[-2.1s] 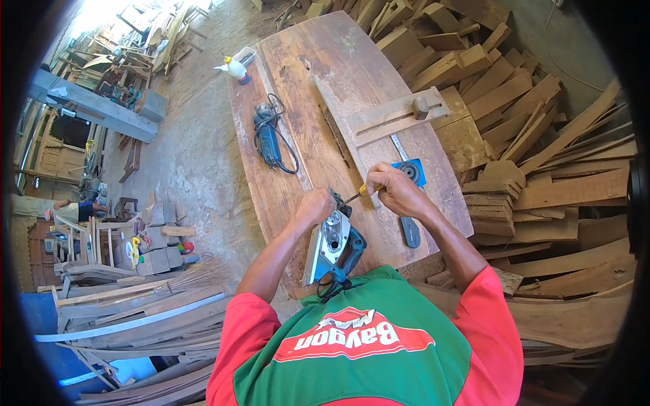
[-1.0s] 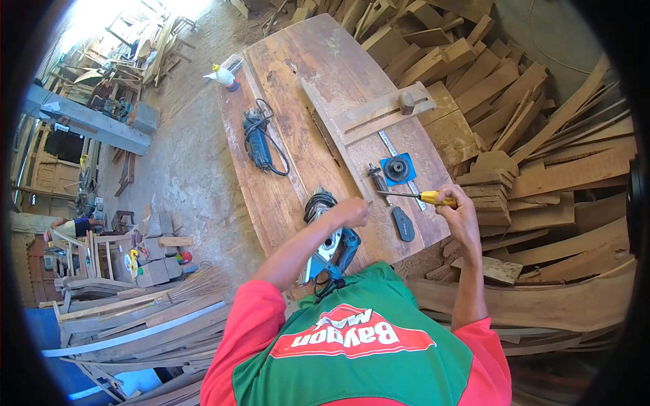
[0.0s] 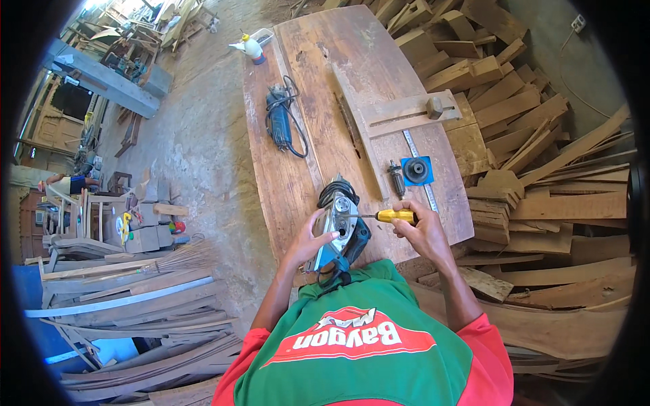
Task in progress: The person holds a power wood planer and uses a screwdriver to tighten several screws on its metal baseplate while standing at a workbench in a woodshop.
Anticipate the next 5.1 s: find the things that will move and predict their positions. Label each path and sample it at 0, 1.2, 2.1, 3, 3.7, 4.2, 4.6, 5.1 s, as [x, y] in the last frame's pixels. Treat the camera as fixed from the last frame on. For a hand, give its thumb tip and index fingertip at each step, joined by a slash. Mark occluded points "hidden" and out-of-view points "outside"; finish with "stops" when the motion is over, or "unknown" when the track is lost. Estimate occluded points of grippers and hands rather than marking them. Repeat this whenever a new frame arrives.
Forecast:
yellow-handled screwdriver: [382, 215] [369, 200] [366, 195] [370, 183] [370, 178] [368, 195] [366, 203] [449, 197]
left hand: [337, 235]/[322, 210] [344, 252]/[320, 220] [347, 209]/[350, 195] [356, 212]/[348, 204] [355, 206]/[349, 198] [359, 214]/[355, 202] [338, 220]/[336, 211] [345, 215]/[338, 211]
right hand: [395, 221]/[396, 210] [374, 205]/[365, 200] [367, 194]/[382, 181] [373, 196]/[379, 180] [371, 186]/[377, 173] [377, 199]/[376, 181] [373, 202]/[371, 188] [465, 190]/[459, 196]

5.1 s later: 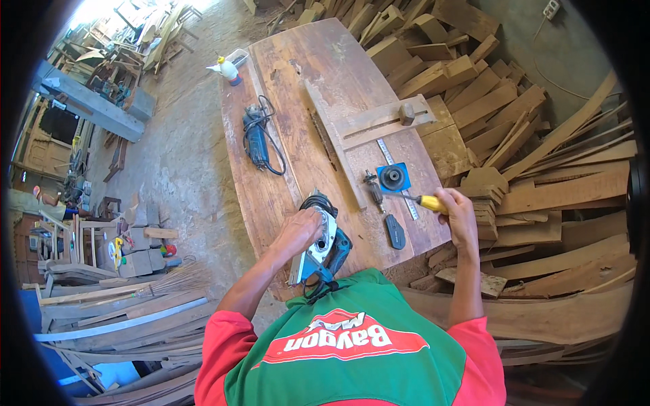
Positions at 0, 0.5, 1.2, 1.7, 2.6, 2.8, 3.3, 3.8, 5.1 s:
yellow-handled screwdriver: [424, 201] [418, 223] [375, 249] [371, 237] [352, 223] [354, 218] [357, 217] stops
left hand: [323, 228]/[317, 224] [363, 220]/[361, 214] [300, 260]/[291, 253] [312, 267]/[294, 250] [311, 256]/[294, 237] [338, 228]/[340, 214] [352, 234]/[348, 226] [347, 235]/[344, 223] [346, 233]/[344, 222]
right hand: [439, 192]/[435, 198] [427, 228]/[421, 224] [382, 254]/[380, 249] [377, 233]/[387, 243] [360, 217]/[373, 213] [357, 221]/[361, 205] [351, 225]/[363, 208] [353, 223]/[360, 208] [355, 216]/[362, 204]

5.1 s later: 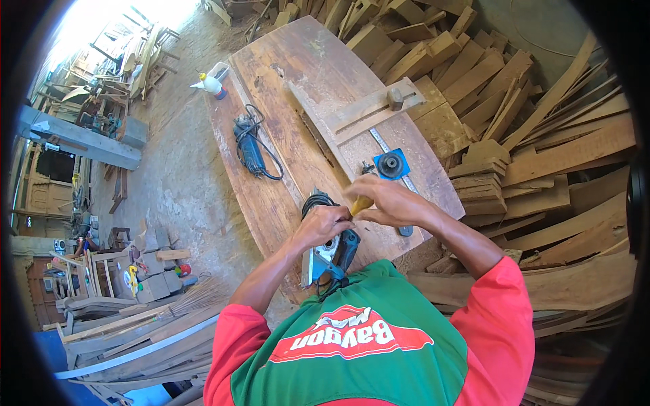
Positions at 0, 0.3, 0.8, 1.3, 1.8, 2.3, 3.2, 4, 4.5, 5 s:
yellow-handled screwdriver: [359, 206] [356, 209] [361, 210] [365, 197] [362, 210] [399, 201] [418, 188] [377, 249] [375, 246] [357, 240]
left hand: [351, 228]/[348, 217] [355, 229]/[353, 219] [354, 228]/[348, 219] [354, 225]/[351, 214] [338, 237]/[338, 232] [340, 232]/[339, 225] [367, 221]/[362, 218] [302, 265]/[301, 263] [303, 264]/[303, 262] [319, 267]/[302, 256]
right hand: [355, 210]/[361, 197] [356, 214]/[360, 202] [360, 220]/[359, 207] [364, 198]/[372, 187] [380, 208]/[372, 209] [421, 207]/[415, 205] [441, 196]/[438, 191] [395, 250]/[392, 243] [393, 249]/[389, 240] [364, 244]/[354, 233]

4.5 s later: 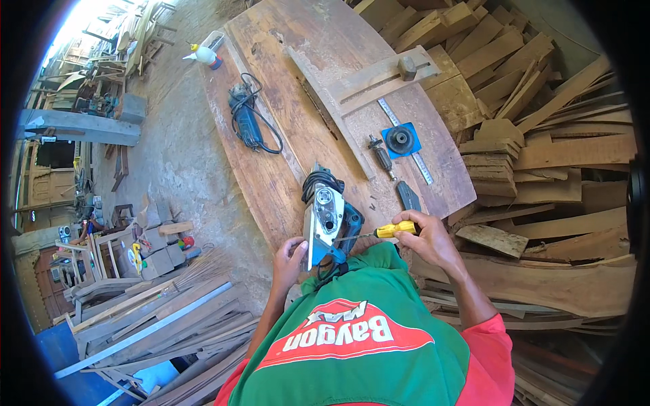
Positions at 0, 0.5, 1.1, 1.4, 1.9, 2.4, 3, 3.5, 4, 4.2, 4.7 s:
yellow-handled screwdriver: [380, 232] [360, 227] [341, 226] [352, 226] [358, 221] [353, 218] [360, 206] [362, 213] [368, 217] [383, 208] [383, 213]
left hand: [303, 244]/[303, 241] [320, 249]/[303, 234] [321, 246]/[305, 231] [334, 237]/[332, 218] [349, 236]/[344, 228] [352, 239]/[345, 227] [349, 233]/[341, 225] [341, 243]/[335, 226] [335, 243]/[331, 235] stops
right hand: [398, 237]/[395, 226] [368, 233]/[357, 219] [351, 218]/[356, 207] [355, 220]/[360, 214] [361, 224]/[366, 210] [350, 229]/[354, 205] [359, 218]/[366, 203] [362, 217]/[372, 203] [395, 221]/[382, 219] [410, 213]/[398, 208] [410, 219]/[398, 211]

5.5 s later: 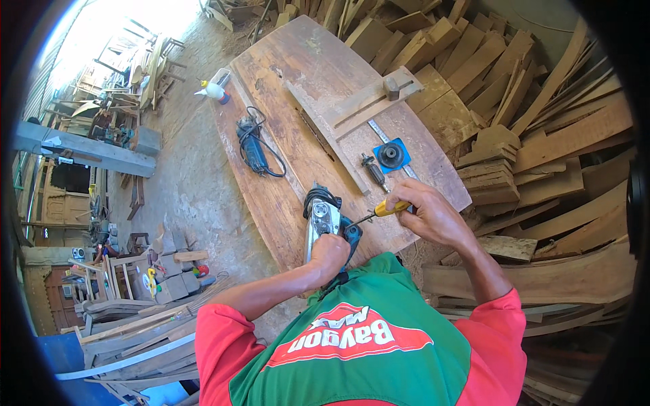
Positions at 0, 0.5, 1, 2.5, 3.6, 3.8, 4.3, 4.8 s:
yellow-handled screwdriver: [381, 210] [386, 212] [447, 191] [338, 225] [315, 231] [309, 234] [297, 233] [317, 219]
left hand: [335, 251]/[333, 250] [332, 249]/[333, 245] [375, 218]/[370, 213] [318, 260]/[309, 251] [333, 242]/[326, 235] [332, 243]/[323, 234] [334, 240]/[331, 232] [340, 236]/[335, 227]
right hand: [406, 215]/[396, 205] [410, 215]/[399, 206] [469, 201]/[469, 191] [366, 223]/[363, 212] [325, 221]/[343, 206] [323, 227]/[340, 209] [320, 240]/[320, 217] [330, 222]/[338, 206]

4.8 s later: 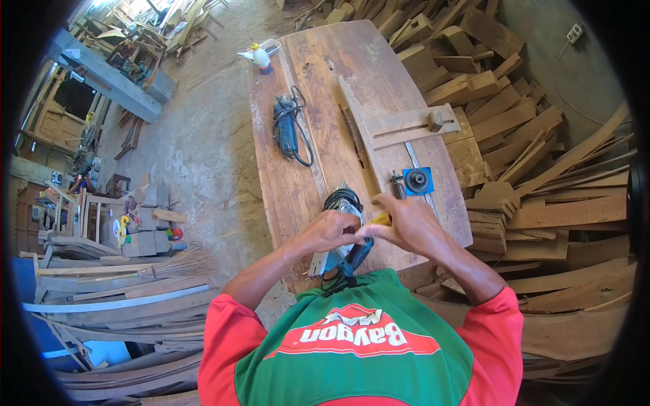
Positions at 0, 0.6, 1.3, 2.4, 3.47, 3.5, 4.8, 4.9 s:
yellow-handled screwdriver: [377, 221] [370, 225] [370, 222] [440, 216] [437, 221] [437, 221] [437, 221] hidden
silver metal planer side cover: [348, 212] [348, 212] [348, 212] [348, 212] [338, 220] [337, 221] [421, 173] [414, 157]
left hand: [363, 242]/[358, 232] [360, 246]/[353, 234] [333, 250]/[335, 242] [388, 229]/[390, 226] [348, 264]/[329, 231] [349, 265]/[330, 231] [342, 258]/[319, 233] [341, 257]/[318, 234]
right hand: [370, 227]/[379, 213] [367, 235]/[373, 211] [375, 229]/[368, 215] [438, 226]/[444, 217] [341, 226]/[366, 207] [341, 225]/[366, 206] [430, 175]/[425, 181] [419, 159]/[420, 162]

